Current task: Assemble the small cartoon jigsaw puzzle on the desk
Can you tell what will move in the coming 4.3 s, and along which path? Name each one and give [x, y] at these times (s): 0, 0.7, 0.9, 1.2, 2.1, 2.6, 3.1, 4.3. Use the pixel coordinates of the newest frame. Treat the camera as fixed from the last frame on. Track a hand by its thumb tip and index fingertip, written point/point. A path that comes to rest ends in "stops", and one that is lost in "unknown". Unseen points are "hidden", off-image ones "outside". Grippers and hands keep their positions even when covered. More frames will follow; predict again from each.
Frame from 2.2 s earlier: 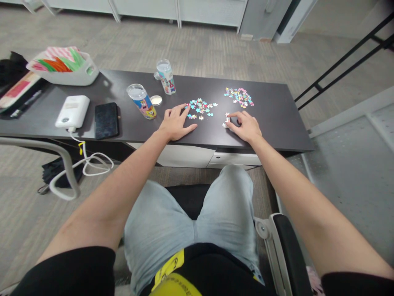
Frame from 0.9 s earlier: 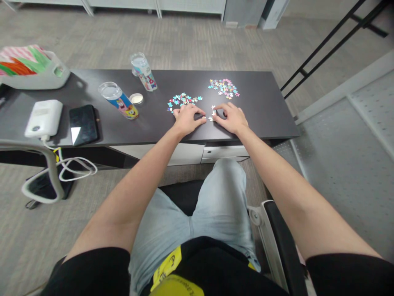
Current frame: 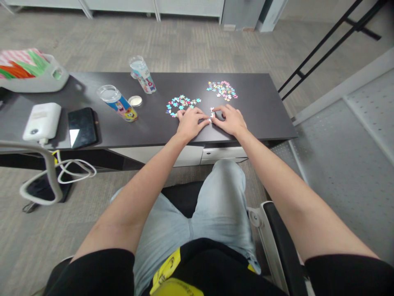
small multicolored edge puzzle piece: hidden hidden hidden hidden [178, 119] [200, 115] [204, 121] [206, 120]
left hand: [209, 120]/[211, 121] [198, 126]/[196, 110] [185, 123]/[184, 116] [186, 122]/[187, 120] [180, 120]/[183, 117] [200, 119]/[203, 116] [203, 119]/[207, 120] [204, 118]/[203, 118]

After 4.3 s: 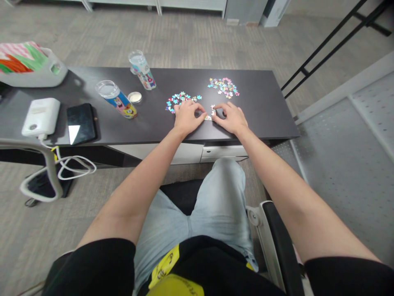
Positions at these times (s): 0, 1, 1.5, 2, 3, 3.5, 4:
left hand: [204, 115]/[203, 115] [178, 116]/[180, 114] [186, 119]/[181, 120] [187, 122]/[185, 120] [166, 113]/[167, 110] [180, 113]/[173, 99] [185, 115]/[183, 104]

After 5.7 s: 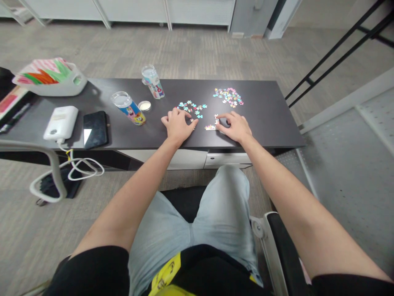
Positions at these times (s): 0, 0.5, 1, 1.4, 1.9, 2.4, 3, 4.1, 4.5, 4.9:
small orange-white puzzle piece: [192, 120] [194, 120] [201, 125] [204, 127] [206, 127] [208, 127] [206, 128] stops
left hand: [195, 121]/[190, 119] [194, 122]/[191, 120] [200, 128]/[199, 126] [203, 130]/[203, 128] [204, 124]/[203, 124] [206, 127]/[203, 123] [203, 127]/[204, 125] [198, 115]/[198, 111] [199, 111]/[197, 108] [197, 111]/[198, 109]

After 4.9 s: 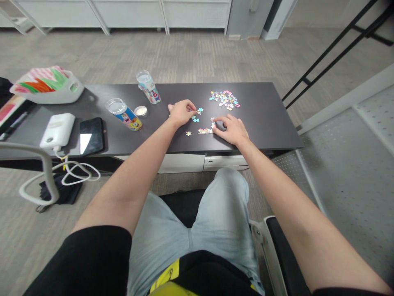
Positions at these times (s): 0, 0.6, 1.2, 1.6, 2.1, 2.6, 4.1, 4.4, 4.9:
small yellowish puzzle piece: [188, 133] [188, 133] [188, 133] [188, 133] [191, 133] [193, 133] [199, 131] stops
small cream patterned puzzle piece: [196, 112] [199, 112] [188, 120] [184, 128] hidden hidden hidden hidden [185, 125]
left hand: [194, 114]/[194, 112] [200, 115]/[198, 112] [189, 121]/[187, 122] [183, 123]/[179, 127] [190, 135]/[192, 133] [192, 135]/[190, 132] [200, 129]/[198, 131] [200, 130]/[197, 131] [179, 125]/[182, 122]

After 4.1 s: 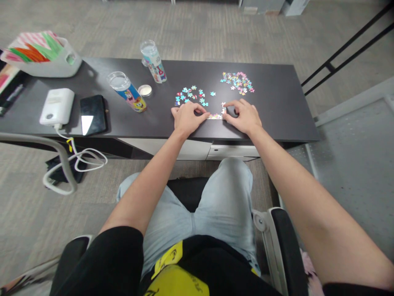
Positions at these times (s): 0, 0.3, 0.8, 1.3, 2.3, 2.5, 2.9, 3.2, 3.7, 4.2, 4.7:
small cream patterned puzzle piece: hidden hidden [191, 109] [191, 112] [201, 116] [201, 116] [202, 116] stops
left hand: [208, 115]/[205, 116] [208, 116]/[205, 117] [185, 109]/[189, 106] [186, 110]/[193, 109] [198, 120]/[201, 115] [199, 119]/[201, 115] [200, 118]/[202, 115] [201, 118]/[202, 115] [202, 117]/[203, 115] [201, 118]/[201, 114] [193, 100]/[196, 98]

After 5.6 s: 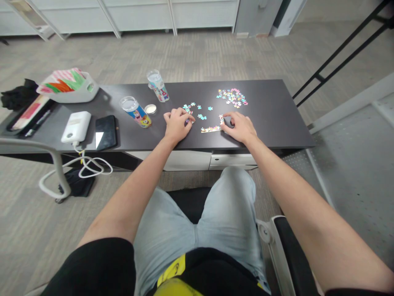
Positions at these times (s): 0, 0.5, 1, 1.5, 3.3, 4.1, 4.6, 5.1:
small light-blue puzzle piece: [210, 109] [210, 109] [210, 109] [210, 98] [208, 109] [209, 109] stops
left hand: [189, 121]/[194, 123] [184, 122]/[182, 115] [195, 121]/[185, 105] [205, 111]/[198, 96] [194, 72]/[196, 89] [201, 90]/[193, 97] stops
right hand: [222, 125]/[222, 119] [222, 126]/[222, 119] [223, 117]/[225, 109] [210, 101]/[209, 103] [211, 108]/[210, 109] [210, 108]/[210, 107] [209, 110]/[211, 110] [210, 109]/[212, 109]

